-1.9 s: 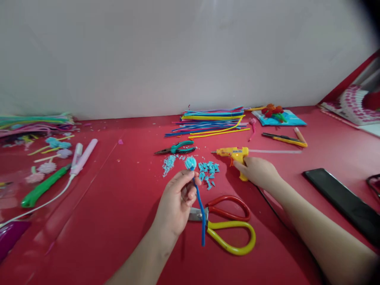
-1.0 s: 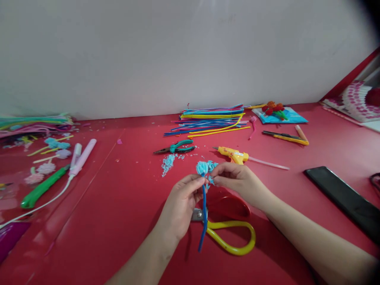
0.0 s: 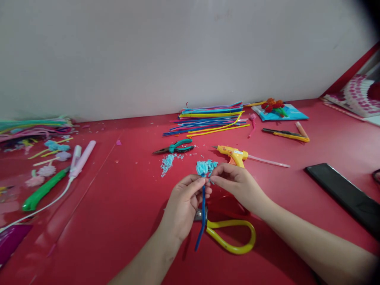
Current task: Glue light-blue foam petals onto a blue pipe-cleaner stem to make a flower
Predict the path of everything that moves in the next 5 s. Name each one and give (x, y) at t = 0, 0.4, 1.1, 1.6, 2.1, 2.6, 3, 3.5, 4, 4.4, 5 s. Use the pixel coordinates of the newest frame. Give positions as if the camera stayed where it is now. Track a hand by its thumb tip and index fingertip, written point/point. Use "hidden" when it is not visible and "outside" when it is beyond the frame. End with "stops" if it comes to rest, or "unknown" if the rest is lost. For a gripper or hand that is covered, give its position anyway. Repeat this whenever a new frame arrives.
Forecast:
light-blue flower on blue pipe-cleaner stem: (204, 191) (205, 196) stops
left hand: (205, 180)/(206, 183) (209, 186)/(206, 192) (213, 189)/(209, 194) (210, 186)/(208, 189) (211, 187)/(208, 191) stops
right hand: (212, 178)/(213, 181) (219, 176)/(218, 179) (219, 178)/(218, 182) (221, 183)/(216, 179) (217, 185)/(214, 178) stops

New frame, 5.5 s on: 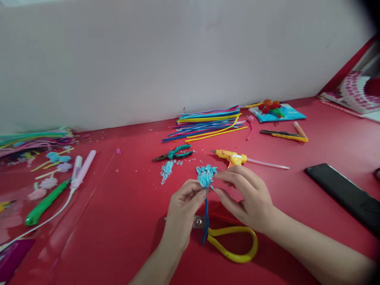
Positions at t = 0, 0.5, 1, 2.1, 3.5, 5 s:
light-blue flower on blue pipe-cleaner stem: (207, 201) (207, 199) (223, 163) (210, 197) (213, 200) (199, 188)
yellow hot glue gun with long glue stick: (235, 158) (235, 158) (235, 158) (235, 158) (235, 158) (244, 168)
left hand: (207, 192)/(209, 194) (200, 192)/(206, 194) (183, 176)/(185, 171) (210, 184)/(210, 193) (213, 190)/(210, 200) (195, 175)/(199, 176)
right hand: (219, 191)/(214, 182) (212, 200)/(209, 206) (229, 173)/(224, 174) (223, 178)/(217, 173) (219, 188)/(211, 178) (233, 179)/(229, 181)

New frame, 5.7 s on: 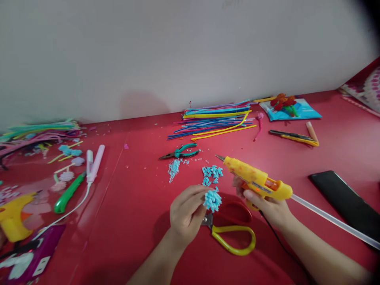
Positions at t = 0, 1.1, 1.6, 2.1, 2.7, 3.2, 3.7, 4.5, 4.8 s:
light-blue flower on blue pipe-cleaner stem: (212, 203) (202, 194) (201, 195) (202, 194) (198, 189) (199, 189) (201, 192) (206, 195) (211, 200)
yellow hot glue gun with long glue stick: (259, 181) (244, 203) (243, 202) (240, 198) (237, 194) (243, 160) (245, 163) stops
left hand: (203, 203)/(216, 201) (199, 185)/(200, 192) (200, 184)/(199, 192) (199, 184)/(199, 192) (195, 178)/(196, 184) (196, 178)/(199, 181) (199, 179)/(202, 184) (205, 183)/(207, 189) (212, 188)/(213, 194)
right hand: (245, 193)/(238, 186) (233, 214)/(240, 218) (232, 213)/(239, 215) unknown

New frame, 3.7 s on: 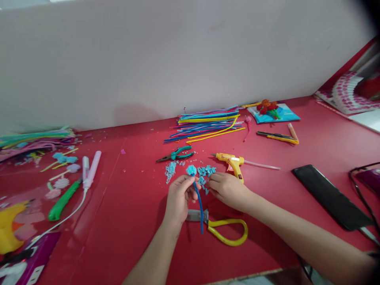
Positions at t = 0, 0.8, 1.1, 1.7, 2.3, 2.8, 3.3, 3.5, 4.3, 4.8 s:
light-blue flower on blue pipe-cleaner stem: (197, 189) (200, 192) (206, 196) (209, 199) (209, 198) (208, 197) (206, 196) (206, 193) (209, 198) (209, 198)
left hand: (194, 177)/(197, 181) (199, 181)/(202, 186) (206, 185)/(208, 190) (209, 187)/(209, 193) (210, 188)/(208, 195) (207, 187)/(206, 194) (204, 188)/(206, 191) (204, 195)/(206, 197) (202, 199)/(209, 201) (202, 200)/(208, 202)
right hand: (209, 189)/(207, 189) (215, 175)/(210, 176) (217, 175)/(215, 174) (213, 179)/(211, 181) (215, 180)/(212, 181) (212, 185)/(208, 182) (216, 187)/(212, 182) (217, 191)/(215, 189) (221, 199)/(215, 196) (223, 200)/(215, 196)

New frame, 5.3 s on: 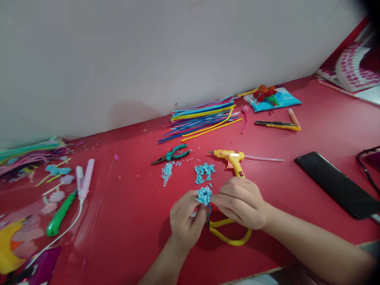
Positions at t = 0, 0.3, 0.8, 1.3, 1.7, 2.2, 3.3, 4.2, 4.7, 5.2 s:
light-blue flower on blue pipe-cleaner stem: (206, 202) (206, 202) (206, 201) (206, 200) (202, 204) (206, 206) (207, 203) (199, 195) (198, 192) (197, 190)
yellow hot glue gun with long glue stick: (233, 157) (233, 157) (233, 157) (233, 157) (233, 157) (233, 157) (233, 157) (231, 157) (237, 160) (229, 181)
left hand: (201, 204)/(207, 207) (202, 204)/(207, 207) (204, 201)/(209, 203) (203, 202)/(209, 205) (195, 206)/(203, 200) (203, 209)/(207, 192) (208, 209)/(211, 197) (195, 184)/(197, 188) (196, 182)/(196, 185) (193, 180)/(194, 184)
right hand: (221, 204)/(211, 201) (221, 203)/(212, 202) (215, 202)/(211, 198) (216, 200)/(211, 196) (207, 205)/(201, 192) (209, 201)/(201, 201) (210, 207)/(206, 212) (232, 165)/(241, 169) (233, 175)/(228, 174) (225, 192)/(226, 193)

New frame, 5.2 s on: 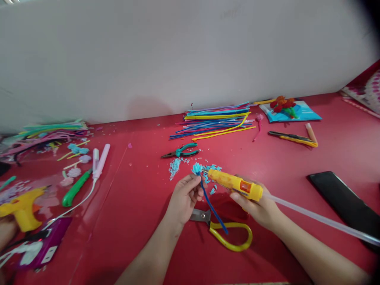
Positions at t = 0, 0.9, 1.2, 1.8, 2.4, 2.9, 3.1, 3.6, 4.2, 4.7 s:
yellow hot glue gun with long glue stick: (237, 184) (236, 187) (236, 186) (236, 186) (234, 187) (250, 161) (248, 159) (243, 161) stops
right hand: (231, 194)/(231, 196) (228, 195)/(233, 198) (228, 195)/(233, 198) (228, 195)/(233, 199) (226, 195)/(234, 200) (244, 176)/(241, 174) (244, 168)/(249, 176) (238, 172)/(242, 172) (218, 179)/(216, 178) (216, 178)/(212, 177)

